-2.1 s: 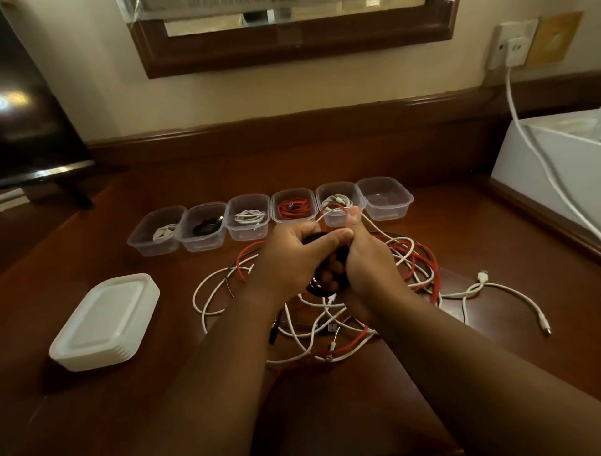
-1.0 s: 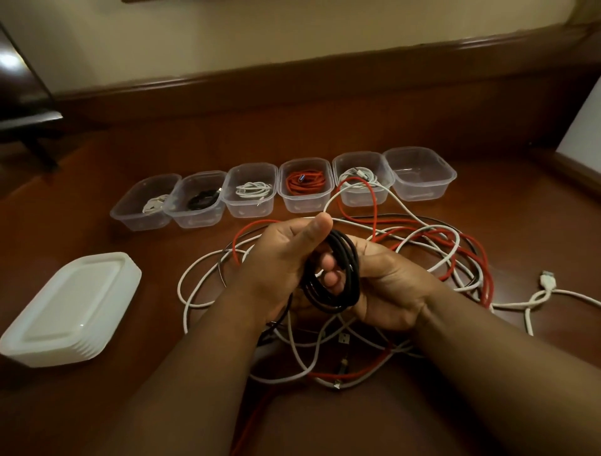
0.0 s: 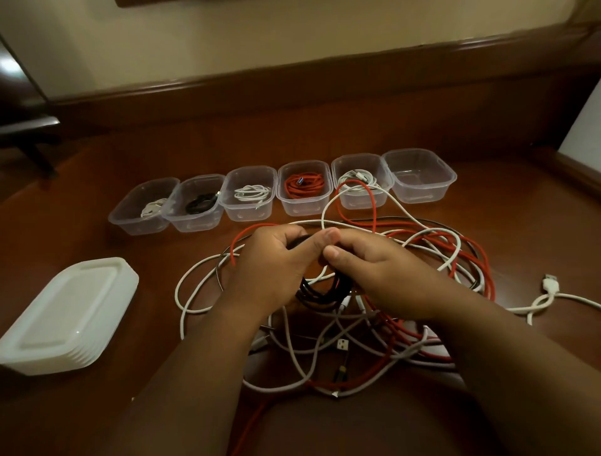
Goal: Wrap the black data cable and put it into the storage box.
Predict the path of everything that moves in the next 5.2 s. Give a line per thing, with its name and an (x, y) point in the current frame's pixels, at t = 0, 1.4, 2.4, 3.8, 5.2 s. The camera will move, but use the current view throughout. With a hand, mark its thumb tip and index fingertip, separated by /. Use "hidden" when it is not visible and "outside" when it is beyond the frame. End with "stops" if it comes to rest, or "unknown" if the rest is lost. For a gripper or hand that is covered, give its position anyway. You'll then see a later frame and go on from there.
black data cable: (321, 282) (340, 244) (347, 237) (352, 221) (330, 215)
left hand: (342, 222)/(324, 253) (337, 244)/(334, 211) (308, 223)/(319, 231) (328, 249)/(337, 204) (306, 227)/(297, 211)
right hand: (320, 248)/(305, 253) (348, 217)/(350, 230) (356, 210)/(353, 229) (363, 202)/(354, 205) (345, 215)/(328, 213)

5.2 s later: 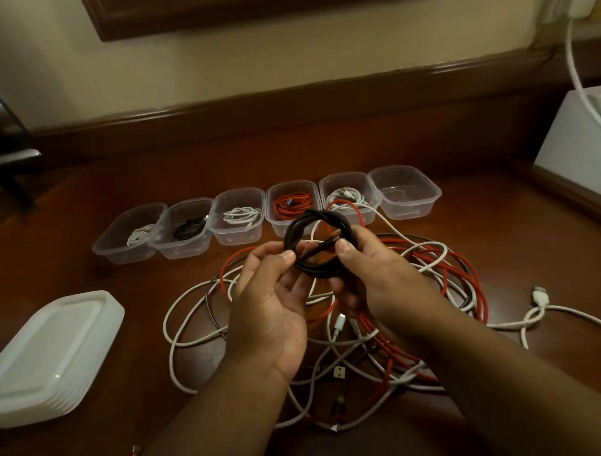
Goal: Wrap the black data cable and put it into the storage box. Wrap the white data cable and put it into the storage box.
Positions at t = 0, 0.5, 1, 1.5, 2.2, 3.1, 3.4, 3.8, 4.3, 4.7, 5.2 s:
black data cable: (319, 243) (338, 252) (325, 268) (317, 243) (291, 198) (285, 205) (291, 209) stops
white data cable: hidden hidden hidden hidden hidden hidden (295, 303) (271, 180) (373, 76) (460, 180) (584, 257)
left hand: (295, 254)/(286, 238) (322, 265)/(304, 218) (308, 248)/(316, 236) (289, 225)/(298, 219) (281, 216)/(272, 213) (284, 227)/(281, 233) (305, 310)/(291, 312) (262, 176)/(271, 192) (231, 104)/(346, 189) (367, 402)/(367, 404) (301, 347)/(300, 337)
right hand: (334, 239)/(317, 239) (342, 236)/(333, 241) (336, 243)/(327, 256) (322, 223)/(316, 234) (297, 191)/(297, 183) (293, 205)/(303, 207) (299, 258)/(320, 269) (281, 280)/(299, 265) unknown

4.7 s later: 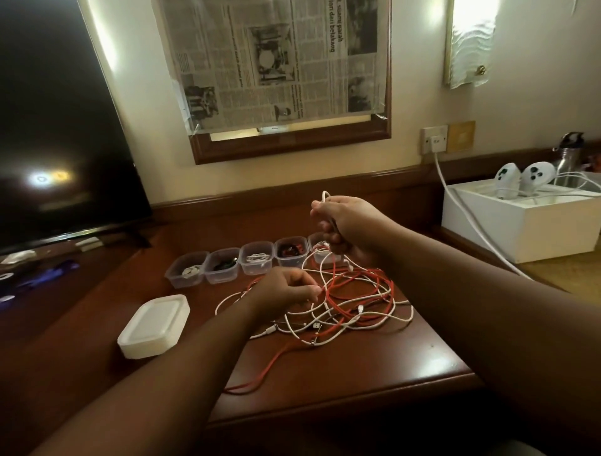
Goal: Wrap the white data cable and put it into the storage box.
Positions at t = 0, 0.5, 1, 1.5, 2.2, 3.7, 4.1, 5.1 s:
white data cable: (329, 216) (347, 228) (320, 221) (325, 205) (310, 231) (301, 248) (315, 190) (316, 199)
left hand: (318, 291)/(318, 293) (297, 316)/(296, 314) (302, 230)/(308, 230) (278, 179)/(295, 181) (286, 198)/(302, 201) (292, 229)/(299, 238) (308, 232)/(321, 226) (298, 235)/(305, 238)
right hand: (313, 203)/(309, 216) (331, 211)/(322, 225) (329, 214)/(331, 238) (340, 195)/(346, 220) (302, 179)/(318, 195) (301, 221)/(321, 252) (291, 197)/(304, 207) (283, 212)/(296, 226)

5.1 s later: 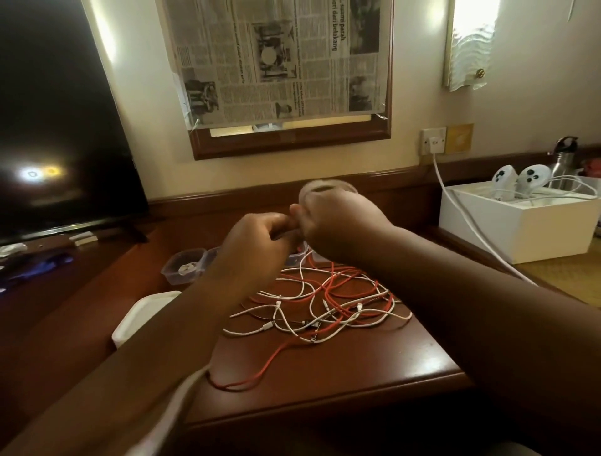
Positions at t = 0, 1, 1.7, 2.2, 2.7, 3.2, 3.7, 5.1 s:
white data cable: (321, 193) (321, 214) (314, 261) (306, 270) (310, 276) (310, 276) (312, 262) (311, 260)
left hand: (303, 229)/(310, 232) (309, 251)/(309, 246) (312, 264)/(316, 262) (300, 258)/(298, 272) (297, 263)/(299, 279) (295, 261)/(296, 260) (303, 255)/(306, 255) (294, 260)/(301, 258)
right hand: (288, 205)/(301, 220) (300, 216)/(306, 234) (313, 239)/(310, 264) (303, 258)/(303, 267) (310, 261)/(301, 270) (311, 262)/(309, 273) (316, 247)/(310, 258) (315, 249)/(312, 260)

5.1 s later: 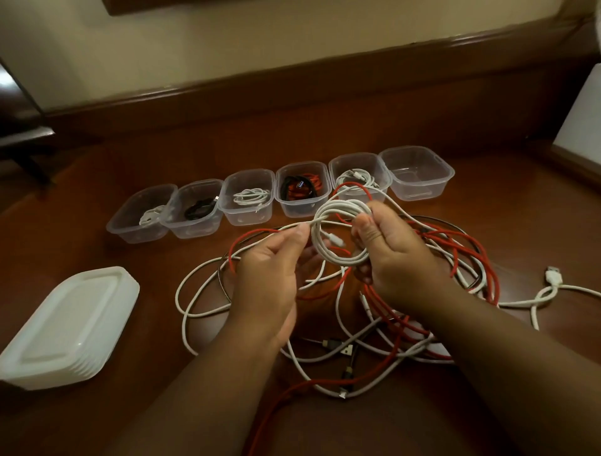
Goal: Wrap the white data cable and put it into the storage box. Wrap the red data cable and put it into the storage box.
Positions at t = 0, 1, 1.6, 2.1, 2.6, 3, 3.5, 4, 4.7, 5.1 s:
white data cable: (342, 231) (366, 221) (420, 149) (404, 168) (409, 171) stops
red data cable: (455, 268) (455, 268) (455, 268) (455, 268) (455, 268) (426, 254) (427, 240) (431, 212) (416, 229) (551, 93)
left hand: (308, 229)/(321, 224) (346, 229)/(350, 208) (400, 171)/(397, 161) (408, 181)/(404, 174) (398, 202)/(397, 194) (403, 147)/(408, 145) (377, 144)/(388, 130) (355, 185)/(363, 176) (339, 185)/(350, 188) (497, 238)/(477, 250)
right hand: (355, 213)/(345, 236) (387, 210)/(389, 224) (434, 133)/(441, 148) (412, 155)/(423, 153) (415, 167)/(418, 179) (425, 198)/(434, 185) (432, 202)/(440, 187) (433, 197)/(430, 191) (439, 232)/(435, 235) (545, 41)/(547, 50)

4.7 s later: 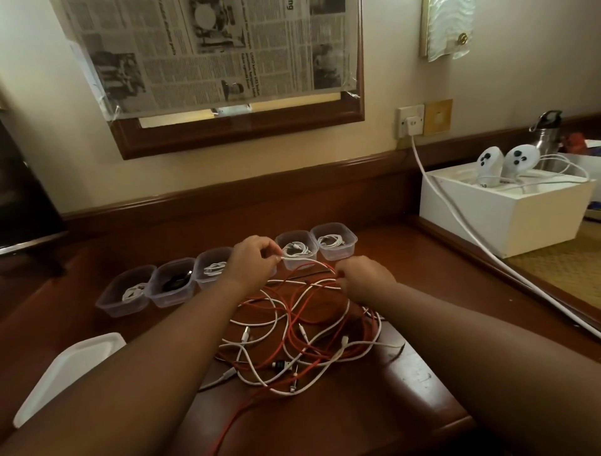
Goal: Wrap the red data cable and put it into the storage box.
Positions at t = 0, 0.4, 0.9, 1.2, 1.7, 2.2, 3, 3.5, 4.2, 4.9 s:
red data cable: (324, 277) (338, 217) (315, 239) (316, 190) (296, 227) (353, 158) (267, 224) (338, 150) (391, 177) (292, 264)
left hand: (276, 255)/(282, 257) (344, 274)/(343, 282) (306, 235)/(308, 248) (299, 257)/(307, 275) (246, 175)/(274, 192) (337, 301)/(338, 308) (263, 192)/(270, 187) (314, 270)/(325, 261) (284, 260)/(291, 279) (268, 212)/(281, 210)
right hand: (340, 278)/(339, 280) (350, 190)/(345, 197) (291, 259)/(314, 263) (343, 166)/(327, 179) (291, 285)/(305, 280) (345, 146)/(338, 179) (268, 285)/(278, 260) (310, 149)/(304, 190) (381, 176)/(383, 203) (287, 278)/(288, 285)

